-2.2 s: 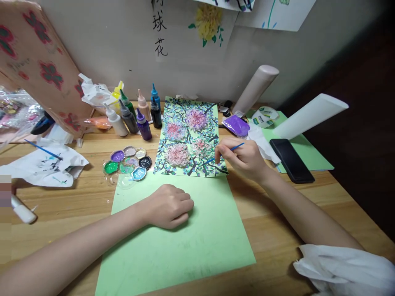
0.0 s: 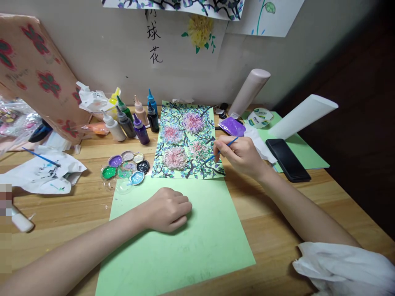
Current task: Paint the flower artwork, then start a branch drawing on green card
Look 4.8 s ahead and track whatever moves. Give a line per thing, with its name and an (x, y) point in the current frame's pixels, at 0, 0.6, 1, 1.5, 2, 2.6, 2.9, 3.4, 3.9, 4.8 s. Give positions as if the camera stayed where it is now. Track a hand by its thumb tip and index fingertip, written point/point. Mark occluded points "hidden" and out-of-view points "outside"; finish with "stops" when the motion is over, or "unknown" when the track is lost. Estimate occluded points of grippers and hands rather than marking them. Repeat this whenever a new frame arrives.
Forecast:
thin blue paintbrush: (220, 152) (221, 152) (222, 152) (223, 149) (220, 149) (183, 170) (149, 184) (153, 174) (155, 183) (243, 159)
left hand: (184, 211)/(179, 216) (185, 211)/(180, 217) (185, 211)/(180, 217) (185, 211)/(180, 216) (184, 211)/(179, 216) (187, 217)/(181, 217) (189, 218)/(183, 217) (190, 220)/(184, 219) (190, 219)/(184, 219) (183, 211)/(179, 216)
right hand: (215, 143)/(217, 159) (215, 145)/(217, 160) (214, 145)/(215, 160) (218, 140)/(218, 156) (217, 141)/(217, 155) (186, 169)/(180, 175) (148, 185)/(146, 190) (155, 168)/(154, 178) (153, 184)/(151, 189) (245, 155)/(239, 159)

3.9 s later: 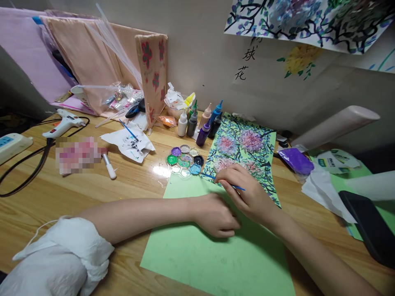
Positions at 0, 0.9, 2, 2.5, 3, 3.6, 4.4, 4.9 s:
thin blue paintbrush: (222, 182) (319, 199) (311, 201) (308, 198) (307, 197) (317, 197) (316, 196) (323, 197)
left hand: (234, 231)/(224, 228) (229, 220)/(224, 223) (232, 218)/(225, 222) stops
right hand: (221, 183)/(217, 186) (323, 194)/(312, 197) (313, 199)/(307, 201) (312, 196)/(306, 198) (312, 196)/(305, 198) (323, 196)/(317, 199) (322, 195)/(314, 198) (328, 197)/(322, 197)

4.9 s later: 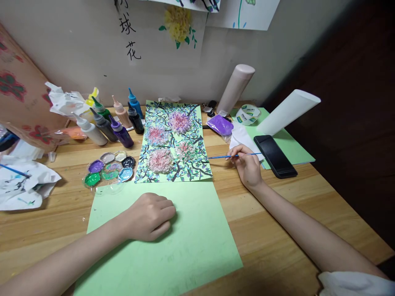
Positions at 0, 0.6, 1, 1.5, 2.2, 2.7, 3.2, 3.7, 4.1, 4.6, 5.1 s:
thin blue paintbrush: (234, 155) (233, 157) (235, 155) (234, 156) (234, 154) (199, 154) (127, 171) (175, 131) (236, 138) (234, 146) (236, 146)
left hand: (168, 214)/(163, 223) (168, 215)/(163, 224) (168, 214)/(163, 223) (168, 215)/(163, 224) (167, 216)/(163, 225) (167, 222)/(162, 225) (173, 226)/(164, 226) (168, 224)/(161, 225) (165, 219)/(161, 225) stops
right hand: (237, 154)/(233, 156) (236, 154)/(234, 158) (239, 154)/(236, 156) (237, 154)/(234, 157) (237, 153)/(234, 155) (205, 150)/(199, 156) (128, 169)/(127, 177) (177, 127)/(167, 128) (236, 139)/(235, 138) (233, 148)/(225, 148) (234, 146)/(228, 147)

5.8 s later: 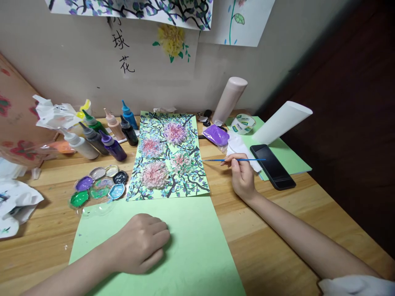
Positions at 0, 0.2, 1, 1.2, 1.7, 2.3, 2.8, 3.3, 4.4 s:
thin blue paintbrush: (236, 160) (237, 161) (235, 163) (235, 162) (236, 164) (236, 163) (240, 167) (238, 168) (114, 195)
left hand: (161, 240)/(157, 252) (161, 240)/(157, 251) (161, 239)/(157, 252) (163, 239)/(157, 252) (163, 238)/(157, 251) (161, 239)/(157, 252) (162, 238)/(157, 251) (162, 239)/(156, 251) (171, 251)/(163, 250)
right hand: (234, 160)/(225, 161) (236, 161)/(228, 162) (234, 164)/(226, 166) (233, 162)/(226, 165) (235, 164)/(228, 167) (234, 164)/(228, 165) (237, 167)/(231, 169) (233, 170)/(228, 173) (112, 199)/(106, 206)

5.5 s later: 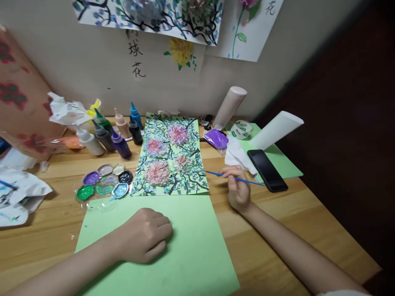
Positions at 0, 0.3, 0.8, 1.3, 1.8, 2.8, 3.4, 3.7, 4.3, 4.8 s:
thin blue paintbrush: (235, 178) (232, 172) (231, 172) (240, 177) (240, 177) (242, 176) (240, 173) (242, 174) (231, 176) (229, 176)
right hand: (231, 177)/(225, 178) (228, 173)/(221, 172) (229, 171)/(221, 171) (238, 174)/(230, 178) (239, 175)/(231, 180) (244, 172)/(237, 179) (244, 167)/(238, 174) (246, 168)/(239, 174) (229, 174)/(224, 179) (228, 174)/(223, 179)

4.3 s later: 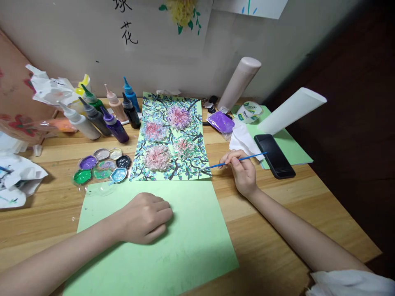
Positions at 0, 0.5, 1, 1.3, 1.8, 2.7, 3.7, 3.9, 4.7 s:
thin blue paintbrush: (235, 160) (232, 160) (240, 156) (199, 154) (117, 163) (193, 147) (197, 152) (198, 153) (126, 167)
left hand: (165, 216)/(159, 227) (165, 217)/(159, 227) (164, 218)/(159, 227) (165, 220)/(161, 225) (170, 217)/(164, 217) (164, 215)/(160, 218) (164, 212)/(161, 217) (164, 214)/(161, 218) (169, 215)/(164, 217)
right hand: (233, 159)/(227, 163) (232, 159)/(226, 164) (239, 153)/(226, 158) (190, 156)/(180, 161) (107, 170)/(111, 174) (182, 150)/(190, 161) (186, 154)/(194, 165) (186, 156)/(185, 164) (117, 174)/(116, 179)

